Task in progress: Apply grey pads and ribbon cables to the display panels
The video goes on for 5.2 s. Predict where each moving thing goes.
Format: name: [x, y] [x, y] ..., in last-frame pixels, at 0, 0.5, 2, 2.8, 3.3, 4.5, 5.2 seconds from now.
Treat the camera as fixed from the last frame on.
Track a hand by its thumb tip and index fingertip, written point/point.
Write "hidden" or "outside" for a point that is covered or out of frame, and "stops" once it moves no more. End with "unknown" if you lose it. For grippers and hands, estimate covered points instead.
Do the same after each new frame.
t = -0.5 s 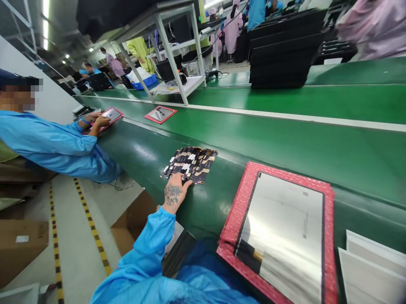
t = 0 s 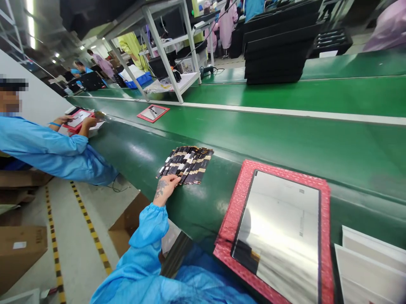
black tweezers: hidden outside [278, 258] [275, 257] outside hidden hidden
display panel on red bubble wrap: [279, 232] [279, 232] [279, 232] [279, 232] [280, 228] [274, 168] [299, 125]
black ribbon cable: hidden [258, 207] [276, 228] [274, 228] [266, 226] [256, 158] [285, 120]
grey pad: [285, 279] [285, 279] [285, 279] [285, 279] [285, 279] [240, 172] [262, 125]
left hand: [180, 177]/[178, 182] [247, 231]/[238, 243] [246, 259]/[252, 260] [244, 262]/[255, 259] [230, 234]/[235, 228] [221, 152]/[219, 148] [233, 94]/[224, 84]

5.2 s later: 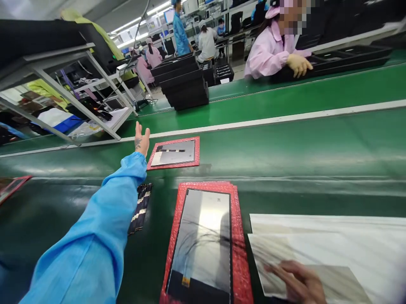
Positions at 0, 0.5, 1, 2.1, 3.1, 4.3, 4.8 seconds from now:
black tweezers: hidden outside [345, 274] [336, 291] outside outside outside
grey pad: [283, 279] [283, 279] [283, 279] [281, 281] [225, 280] [211, 290] [211, 290]
left hand: [152, 130]/[143, 122] [281, 271]/[304, 240] [275, 271]/[307, 241] [300, 245]/[303, 241] [204, 286]/[202, 282] [188, 289]/[182, 303] [188, 290]/[183, 303]

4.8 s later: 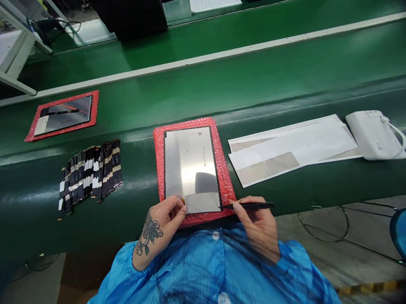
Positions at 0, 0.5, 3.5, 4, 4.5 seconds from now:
black tweezers: [249, 206] [250, 205] hidden hidden [216, 198]
black ribbon cable: hidden hidden hidden [99, 177] [170, 172]
left hand: [185, 206]/[182, 216] [184, 206]/[183, 216] [110, 184]/[109, 183] [106, 189]/[100, 196] [163, 197]/[165, 202]

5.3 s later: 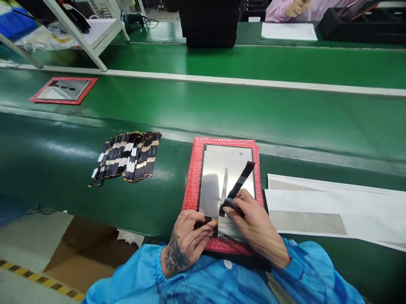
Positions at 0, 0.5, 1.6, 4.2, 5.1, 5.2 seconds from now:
black tweezers: [235, 207] [224, 213] [222, 214] [332, 234] outside outside
black ribbon cable: [237, 186] [223, 190] [222, 191] [153, 95] stops
left hand: [207, 230]/[215, 223] [207, 233]/[213, 229] [207, 235]/[214, 229] [267, 154]/[273, 149] [309, 227]/[343, 211] unknown
right hand: [227, 206]/[227, 217] [219, 212]/[221, 221] [219, 215]/[220, 223] [332, 226]/[293, 219] outside/[397, 246] outside/[394, 245]

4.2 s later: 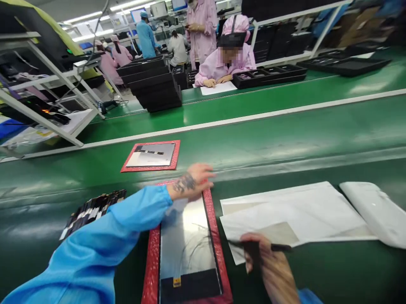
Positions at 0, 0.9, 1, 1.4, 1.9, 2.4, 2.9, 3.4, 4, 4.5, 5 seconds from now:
black tweezers: [263, 247] [341, 243] [342, 243] [334, 238] outside [309, 291] [257, 286] [252, 283] stops
grey pad: [279, 235] [279, 235] [279, 235] [279, 233] [272, 258] [237, 264] [202, 271] [202, 278] stops
left hand: [210, 184]/[214, 178] [270, 244]/[292, 216] unknown
right hand: [257, 238]/[240, 241] [329, 234]/[326, 238] [326, 235]/[325, 238] [320, 230]/[320, 234] [337, 288]/[341, 290] [281, 285]/[290, 274] [235, 283]/[245, 274] [235, 278]/[241, 277] stops

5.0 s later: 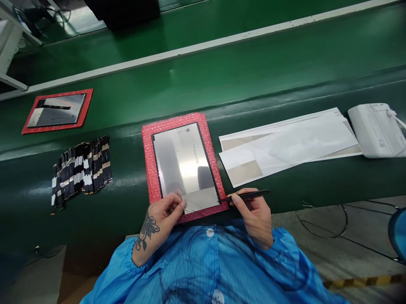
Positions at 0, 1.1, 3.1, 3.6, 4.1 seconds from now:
black tweezers: [247, 195] [247, 195] hidden hidden [209, 193]
black ribbon cable: hidden hidden hidden [94, 165] [137, 175]
grey pad: [200, 200] [201, 199] [186, 205] stops
left hand: [185, 202]/[181, 212] [184, 203]/[182, 212] [99, 178]/[95, 178] [95, 181]/[101, 183] [136, 187]/[141, 194]

